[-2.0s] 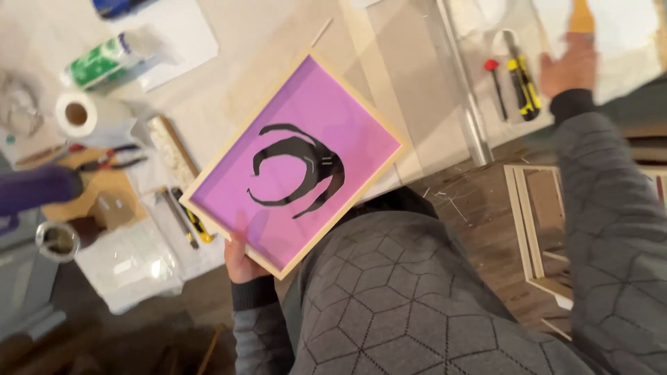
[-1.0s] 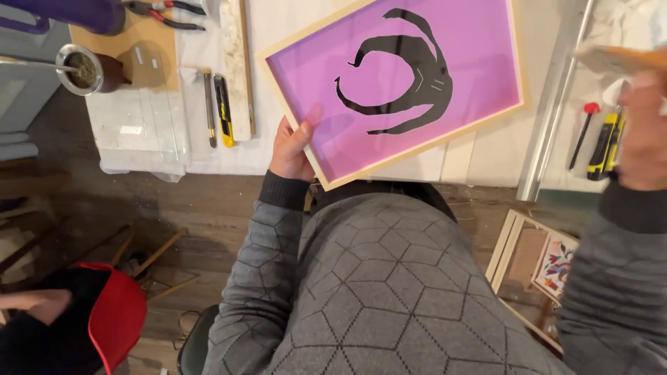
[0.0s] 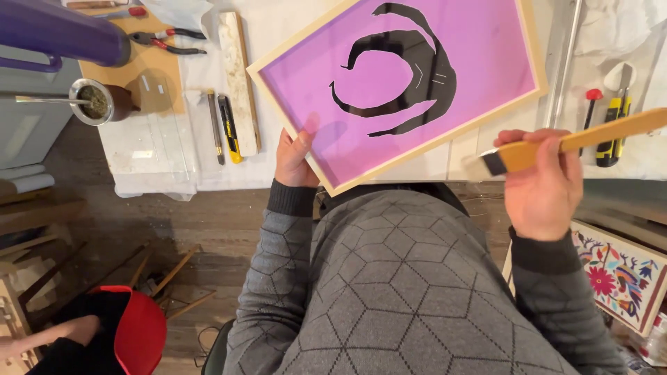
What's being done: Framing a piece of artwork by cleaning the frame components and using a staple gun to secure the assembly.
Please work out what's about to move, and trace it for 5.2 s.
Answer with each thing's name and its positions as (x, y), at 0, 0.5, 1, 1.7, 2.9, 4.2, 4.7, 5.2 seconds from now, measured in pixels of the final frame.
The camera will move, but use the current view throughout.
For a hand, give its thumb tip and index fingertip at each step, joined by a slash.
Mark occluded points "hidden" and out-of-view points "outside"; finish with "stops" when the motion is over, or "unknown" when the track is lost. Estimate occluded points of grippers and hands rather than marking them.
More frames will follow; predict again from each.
wooden picture frame with pink and black artwork: (398, 79) (423, 84) (415, 80) (414, 81) (411, 86) (433, 88) (423, 76) (415, 72)
wide flat brush with wooden handle: (563, 143) (468, 164) (488, 161) (538, 154) hidden (404, 185) (495, 279) (512, 165)
left hand: (304, 136)/(316, 111) (305, 137)/(320, 108) (303, 138)/(319, 110) (307, 144)/(320, 112) (314, 148)/(327, 121) (331, 152)/(345, 123) (316, 142)/(332, 119) (304, 128)/(320, 109)
right hand: (545, 144)/(527, 144) (443, 168)/(431, 155) (654, 119)/outside (448, 165)/(449, 152) unknown

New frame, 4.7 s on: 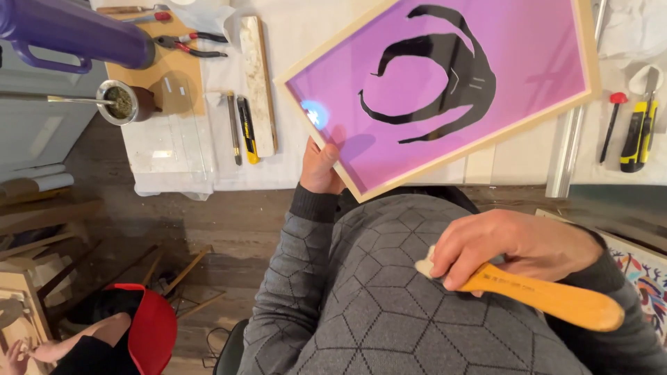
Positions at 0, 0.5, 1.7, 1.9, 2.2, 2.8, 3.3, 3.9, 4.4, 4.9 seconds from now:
wooden picture frame with pink and black artwork: (440, 83) (432, 79) (449, 75) (457, 78) (455, 79) (455, 87) (456, 87) (459, 89) (451, 81) (451, 81)
wide flat brush with wooden handle: (516, 289) (530, 176) (538, 254) (538, 257) (541, 246) (485, 190) (477, 189) (475, 191) (647, 161) (524, 190)
left hand: (332, 148)/(347, 126) (320, 135)/(336, 116) (335, 127)/(349, 107) (338, 129)/(354, 108) (337, 130)/(352, 107) (334, 133)/(351, 106) (330, 132)/(351, 106) (324, 128)/(352, 101) (331, 132)/(349, 105) (336, 132)/(354, 108)
right hand: (478, 289)/(452, 282) (472, 220)/(468, 209) (538, 246)/(530, 242) (518, 248)/(511, 247) (529, 241)/(521, 240) (476, 204)/(464, 190) (467, 202)/(458, 186) (466, 204)/(461, 187) (594, 174)/(621, 166) (438, 251)/(434, 230)

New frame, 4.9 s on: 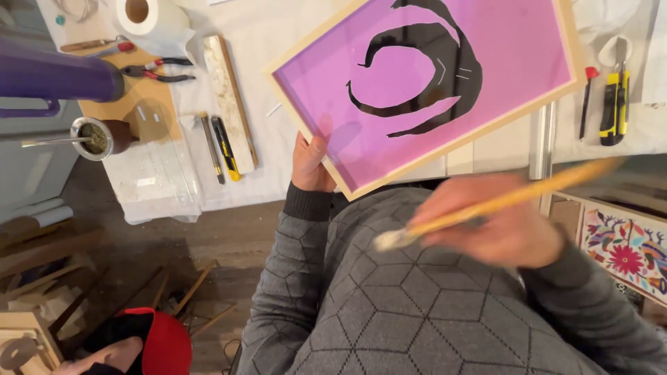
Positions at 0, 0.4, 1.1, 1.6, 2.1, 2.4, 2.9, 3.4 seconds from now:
wooden picture frame with pink and black artwork: (425, 81) (407, 79) (414, 87) (424, 136) (442, 114) (399, 130) (386, 137) (385, 136)
wide flat brush with wooden handle: (490, 206) (541, 122) (514, 123) stops
left hand: (315, 143)/(332, 115) (304, 140)/(321, 112) (310, 144)/(325, 122) (333, 155)/(345, 139) (306, 151)/(314, 127) (311, 169)/(316, 150) (316, 162)/(308, 140) (318, 161)/(310, 142)
right hand: (425, 257)/(419, 237) (537, 133)/(538, 137) (527, 129)/(537, 120) (517, 114)/(504, 114) (547, 107)/(535, 90) (483, 142)/(479, 132) (453, 144)/(458, 122) (451, 141)/(454, 121)

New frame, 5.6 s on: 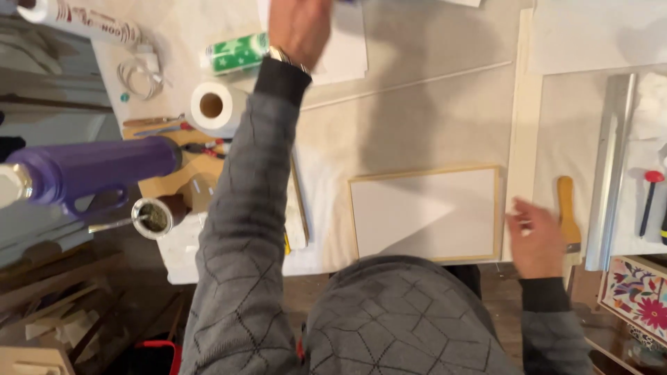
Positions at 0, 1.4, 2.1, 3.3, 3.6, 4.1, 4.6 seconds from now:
blue staple gun: hidden (476, 272) (412, 230) (370, 222) (372, 221) (370, 222) (388, 246)
long wooden block: (297, 203) (315, 194) (335, 212) (332, 209) (333, 208) (334, 207) (335, 218)
right hand: (505, 222)/(513, 207) (475, 284)/(463, 265) (423, 252)/(422, 236) (381, 238)/(394, 224) (382, 236)/(394, 222) (377, 237)/(394, 224) (393, 260)/(408, 243)

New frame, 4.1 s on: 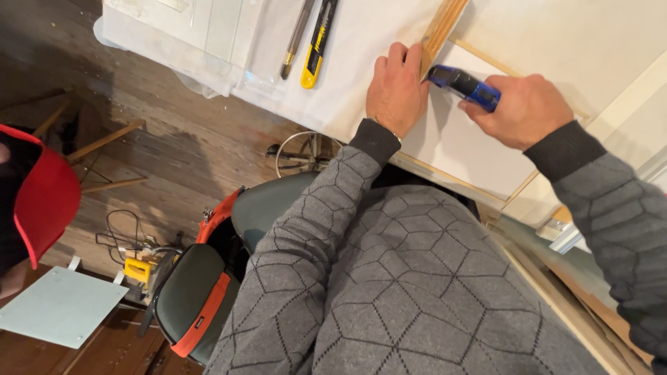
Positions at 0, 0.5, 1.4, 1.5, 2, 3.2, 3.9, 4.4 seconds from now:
blue staple gun: (466, 87) (466, 127) (445, 141) (444, 142) (446, 141) (459, 151) (453, 154) (567, 143)
long wooden block: (436, 42) (434, 52) (437, 58) (438, 58) (446, 53) (568, 184) (560, 174) (554, 168)
left hand: (425, 85)/(418, 47) (405, 125)/(400, 82) (407, 132)/(402, 89) (407, 133)/(403, 88) (410, 131)/(407, 90) (455, 172)/(453, 182) (456, 151)/(451, 138) (553, 155)/(562, 127)
right hand: (462, 108)/(489, 107) (465, 142)/(487, 137) (445, 162)/(461, 152) (445, 161)/(462, 151) (446, 163)/(465, 152) (555, 190)/(564, 202) (545, 180)/(566, 182) (549, 158)/(572, 161)

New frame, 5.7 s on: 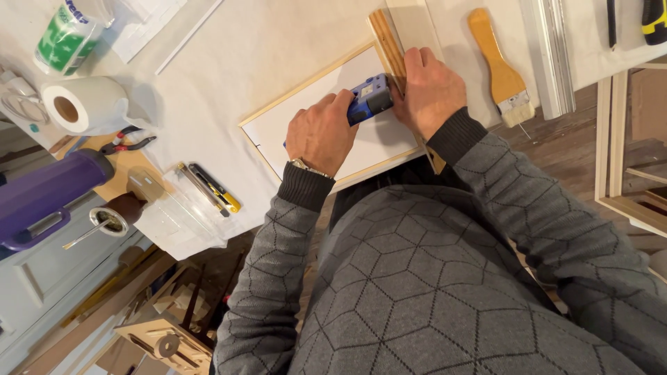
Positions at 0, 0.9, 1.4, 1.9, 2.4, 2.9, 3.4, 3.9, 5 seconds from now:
blue staple gun: (365, 101) (366, 104) (368, 100) (371, 160) (376, 158) (377, 158) (347, 198) (320, 212) (272, 171)
long wooden block: (405, 89) (406, 92) (408, 90) (399, 94) (398, 90) (399, 82) (382, 62) (295, 94) (265, 109)
left hand: (355, 119)/(346, 105) (354, 118)/(344, 113) (361, 120)/(345, 114) (373, 181)/(357, 169) (377, 180)/(361, 169) (372, 175)/(364, 169) (349, 215)/(334, 204) (322, 239)/(312, 222) (243, 143)/(220, 109)
right hand: (395, 87)/(412, 69) (398, 84)/(413, 69) (402, 92)/(418, 73) (404, 138)/(424, 118) (406, 139)/(420, 118) (409, 142)/(424, 122) (411, 96)/(420, 74) (326, 87)/(310, 77) (268, 192)/(287, 177)

